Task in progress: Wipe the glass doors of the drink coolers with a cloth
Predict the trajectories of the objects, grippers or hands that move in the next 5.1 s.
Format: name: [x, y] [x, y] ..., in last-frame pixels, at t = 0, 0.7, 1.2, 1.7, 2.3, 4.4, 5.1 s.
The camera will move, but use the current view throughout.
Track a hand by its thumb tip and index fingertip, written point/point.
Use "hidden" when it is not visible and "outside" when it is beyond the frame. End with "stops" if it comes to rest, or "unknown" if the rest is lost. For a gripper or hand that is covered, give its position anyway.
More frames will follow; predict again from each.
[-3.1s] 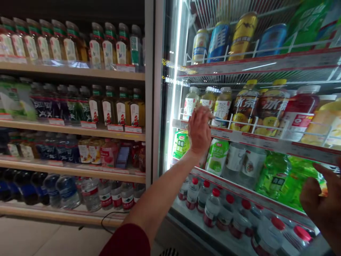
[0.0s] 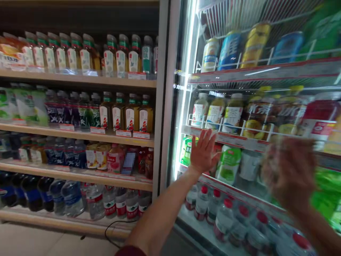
small brownish patterned cloth: hidden outside outside outside outside [232, 104] [182, 102]
left hand: [220, 153]/[215, 135] [220, 151]/[218, 135] [220, 151]/[218, 134] [220, 151]/[219, 134] [220, 151]/[218, 135] [227, 114]/[228, 100] [183, 109]/[177, 97]

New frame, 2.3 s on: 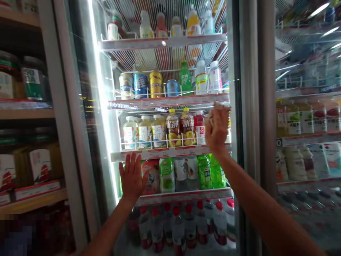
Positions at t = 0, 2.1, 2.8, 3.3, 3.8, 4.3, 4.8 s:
small brownish patterned cloth: [218, 114] [142, 128] [95, 133] [110, 122] [119, 113] [123, 112] [122, 119]
left hand: [148, 169]/[139, 156] [139, 138]/[139, 125] [98, 141]/[86, 129] [118, 129]/[109, 114] [130, 121]/[122, 106] [131, 120]/[124, 105] [133, 127]/[126, 112]

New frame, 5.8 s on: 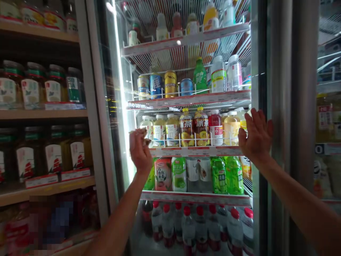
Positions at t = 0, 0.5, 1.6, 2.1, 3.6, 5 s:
small brownish patterned cloth: [141, 136] [157, 140] [182, 178] [180, 197] [177, 173] [194, 154]
left hand: [147, 145]/[143, 133] [162, 149]/[159, 137] [177, 187]/[183, 178] [172, 204]/[181, 198] [172, 182]/[179, 174] [195, 165]/[190, 150]
right hand: [239, 129]/[245, 113] [238, 132]/[245, 115] [218, 161]/[222, 147] [216, 170]/[219, 155] [218, 171]/[220, 157] [206, 179]/[201, 165]

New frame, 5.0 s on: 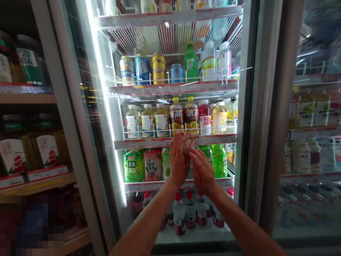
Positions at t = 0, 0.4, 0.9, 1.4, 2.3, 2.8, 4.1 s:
small brownish patterned cloth: [186, 142] [168, 131] [205, 115] [210, 131] [221, 147] [219, 159] [240, 178]
left hand: [187, 153]/[181, 138] [173, 160]/[166, 146] [172, 158]/[167, 146] [172, 160]/[168, 147] [172, 161]/[168, 149] [172, 162]/[169, 150] [175, 176]/[176, 166]
right hand: [196, 165]/[193, 152] [164, 145]/[160, 133] [200, 127]/[202, 111] [206, 143]/[205, 130] [215, 156]/[223, 144] [213, 169]/[217, 159] [231, 187]/[235, 177]

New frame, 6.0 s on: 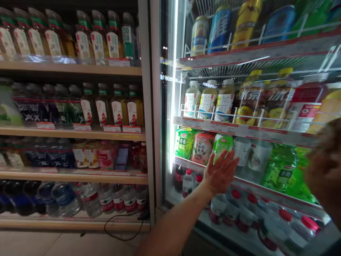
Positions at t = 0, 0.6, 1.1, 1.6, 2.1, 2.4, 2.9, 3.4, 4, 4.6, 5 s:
small brownish patterned cloth: hidden [264, 148] [293, 159] [325, 208] [313, 221] [282, 170] [219, 180] [191, 176] [168, 140] [169, 134] [213, 109]

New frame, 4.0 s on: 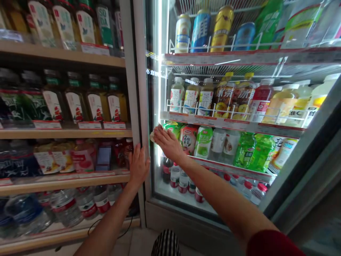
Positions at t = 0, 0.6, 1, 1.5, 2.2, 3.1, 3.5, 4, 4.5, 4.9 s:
small brownish patterned cloth: [156, 134] [158, 128] [197, 105] [224, 123] outside [300, 73] [266, 52] [289, 68] [244, 70] [228, 84]
left hand: [148, 158]/[145, 146] [152, 145]/[148, 132] [174, 130]/[171, 116] [205, 116]/[205, 99] [215, 103]/[220, 81] [302, 103]/[322, 78] [267, 73]/[275, 56] [281, 84]/[300, 66] [237, 86]/[253, 66] [216, 94]/[227, 78]
right hand: [161, 149]/[153, 143] [164, 135]/[155, 128] [201, 117]/[193, 106] [231, 130]/[224, 119] [311, 97]/[338, 68] [296, 105]/outside outside [339, 94]/outside [296, 95]/[320, 70] [294, 96]/[321, 70]

